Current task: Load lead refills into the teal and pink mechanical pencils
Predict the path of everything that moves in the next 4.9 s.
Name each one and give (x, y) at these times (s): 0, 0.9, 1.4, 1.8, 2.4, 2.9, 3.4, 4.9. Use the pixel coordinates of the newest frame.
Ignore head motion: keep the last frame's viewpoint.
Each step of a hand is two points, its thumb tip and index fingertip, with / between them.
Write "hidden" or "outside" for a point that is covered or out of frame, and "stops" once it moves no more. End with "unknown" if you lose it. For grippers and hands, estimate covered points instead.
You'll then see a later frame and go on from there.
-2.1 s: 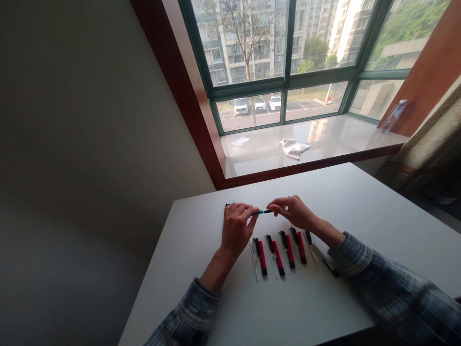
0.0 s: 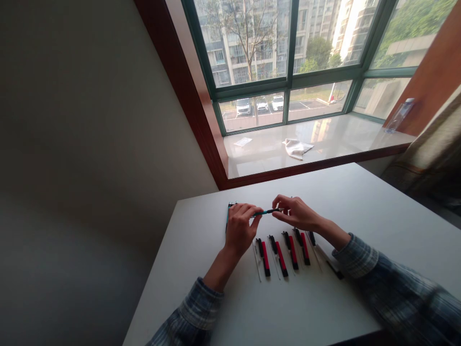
teal mechanical pencil: (261, 213) (260, 214) (260, 213) (256, 207) (259, 202) (253, 214) (245, 215) (239, 207)
black pencil grip section: hidden hidden hidden hidden hidden hidden (288, 208) (289, 198)
left hand: (261, 215)/(264, 213) (262, 215)/(265, 213) (261, 215)/(264, 213) (246, 203)/(247, 193) (245, 200)/(245, 196) (242, 199)/(243, 195) (218, 196)/(221, 193) (232, 204)/(234, 198)
right hand: (272, 213)/(275, 213) (272, 211)/(275, 214) (272, 212)/(276, 217) (271, 208)/(273, 216) (273, 204)/(272, 208) (268, 235)/(260, 224) (254, 222)/(254, 221) (295, 208)/(281, 192)

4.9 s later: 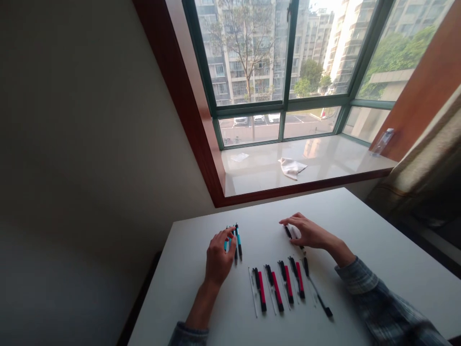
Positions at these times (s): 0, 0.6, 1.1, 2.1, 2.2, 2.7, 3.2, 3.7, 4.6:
black pencil grip section: (287, 231) (262, 243) (256, 243) (259, 239) (258, 241) (262, 252) (267, 256) stops
small metal pencil tip: hidden hidden hidden (288, 223) (288, 223) (273, 246) (273, 252) stops
left hand: (235, 238)/(237, 230) (269, 245)/(262, 233) (258, 239)/(255, 235) (261, 244)/(258, 236) (261, 245)/(258, 237) (266, 255)/(268, 248) (271, 259)/(273, 252) stops
right hand: (293, 241)/(280, 224) (268, 260)/(259, 239) (290, 232)/(291, 232) (289, 221)/(289, 221) (288, 221)/(288, 222) (277, 250)/(273, 244) (276, 254)/(272, 249) (275, 251)/(274, 250) (277, 252)/(276, 252)

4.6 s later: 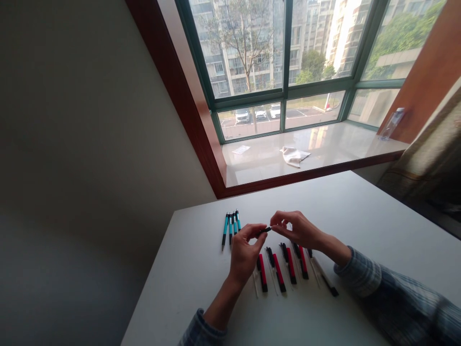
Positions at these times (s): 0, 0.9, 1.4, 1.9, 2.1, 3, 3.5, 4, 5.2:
black pencil grip section: (264, 231) (260, 209) (249, 212) (250, 214) (251, 214) (271, 225) (264, 221) (263, 220) (268, 230)
white pencil barrel with black clip: (300, 222) (300, 222) (300, 222) (300, 222) (302, 224) (277, 231) (269, 224) (267, 223) (273, 227)
small metal pencil tip: (271, 228) (269, 211) hidden hidden hidden hidden hidden hidden hidden
left hand: (269, 234)/(269, 226) (261, 210)/(257, 205) (251, 213)/(249, 208) (257, 217)/(254, 211) (258, 217)/(255, 212) (280, 233)/(274, 227) (273, 227)/(270, 221) (272, 226)/(269, 220) (270, 232)/(275, 227)
right hand: (273, 228)/(272, 229) (284, 209)/(281, 209) (293, 222)/(288, 213) (298, 223)/(291, 208) (295, 219)/(292, 210) (277, 229)/(275, 218) (289, 219)/(292, 219) (292, 218)/(295, 220) (286, 227)/(285, 227)

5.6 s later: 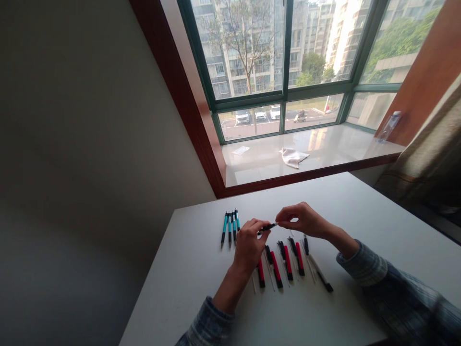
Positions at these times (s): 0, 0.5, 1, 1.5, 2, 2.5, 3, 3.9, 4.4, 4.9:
black pencil grip section: (265, 229) (260, 217) (263, 224) (269, 226) (257, 215) (264, 221) (255, 215) (261, 226) (263, 225) (267, 226)
white pencil barrel with black clip: (270, 226) (264, 215) (267, 222) (274, 223) (262, 216) (268, 219) (259, 214) (265, 224) (265, 224) (272, 224)
thin white refill: hidden (283, 216) (278, 202) (281, 208) (252, 206) (274, 206) (261, 200) (275, 214) (276, 213) (279, 216)
left hand: (270, 230)/(274, 225) (266, 220)/(264, 215) (267, 226)/(268, 221) (274, 229)/(273, 223) (266, 220)/(263, 215) (269, 225)/(267, 218) (261, 218)/(259, 212) (264, 227)/(266, 222) (266, 227)/(266, 221) (271, 229)/(272, 223)
right hand: (279, 225)/(277, 224) (285, 222)/(288, 224) (283, 208)/(278, 206) (280, 216)/(274, 210) (290, 214)/(291, 215) (288, 208)/(287, 209) (283, 215)/(281, 217) (290, 201)/(289, 197) (287, 206)/(285, 202) (281, 219)/(278, 210)

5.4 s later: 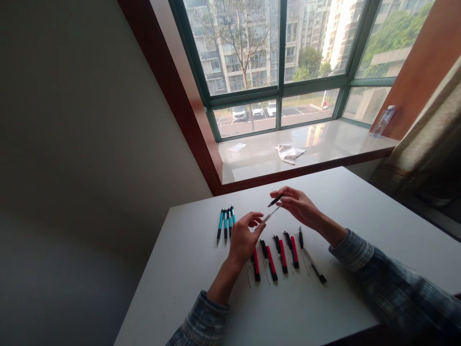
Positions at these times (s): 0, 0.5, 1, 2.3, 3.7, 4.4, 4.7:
black pencil grip section: (276, 200) (282, 197) (283, 198) (272, 211) stops
white pencil barrel with black clip: (264, 219) (248, 213) (249, 214) (258, 217) stops
thin white refill: (274, 211) (263, 204) (265, 206) hidden hidden hidden hidden
left hand: (265, 222)/(266, 216) (248, 214)/(250, 212) (249, 215)/(251, 213) (258, 218)/(261, 217) stops
right hand: (281, 199)/(278, 197) (280, 200)/(274, 197) (281, 202)/(278, 200) (275, 209)/(275, 211) (274, 215)/(275, 212) (274, 212)/(276, 208) (273, 209)/(279, 215)

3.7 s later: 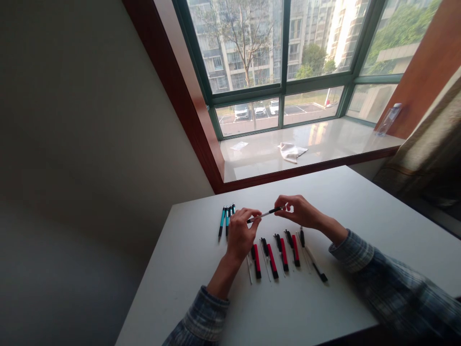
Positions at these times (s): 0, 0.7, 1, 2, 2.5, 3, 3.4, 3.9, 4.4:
black pencil grip section: (275, 210) (273, 208) (272, 211) (274, 206) (257, 228) (260, 221) (253, 230) hidden hidden
white pencil barrel with black clip: (259, 216) (259, 215) (260, 215) (256, 206) (246, 215) (251, 214) (248, 219) (235, 216) hidden
left hand: (260, 218)/(263, 216) (258, 216)/(262, 215) (258, 217)/(262, 216) (246, 205)/(246, 202) (240, 205)/(241, 205) (238, 203)/(238, 201) (212, 204)/(214, 202) stops
right hand: (275, 214)/(276, 212) (275, 211)/(277, 208) (274, 208)/(280, 215) (275, 199)/(281, 217) (268, 240)/(260, 228) (267, 230)/(260, 222) (253, 236)/(250, 230) (238, 241)/(234, 237) (238, 240)/(233, 237)

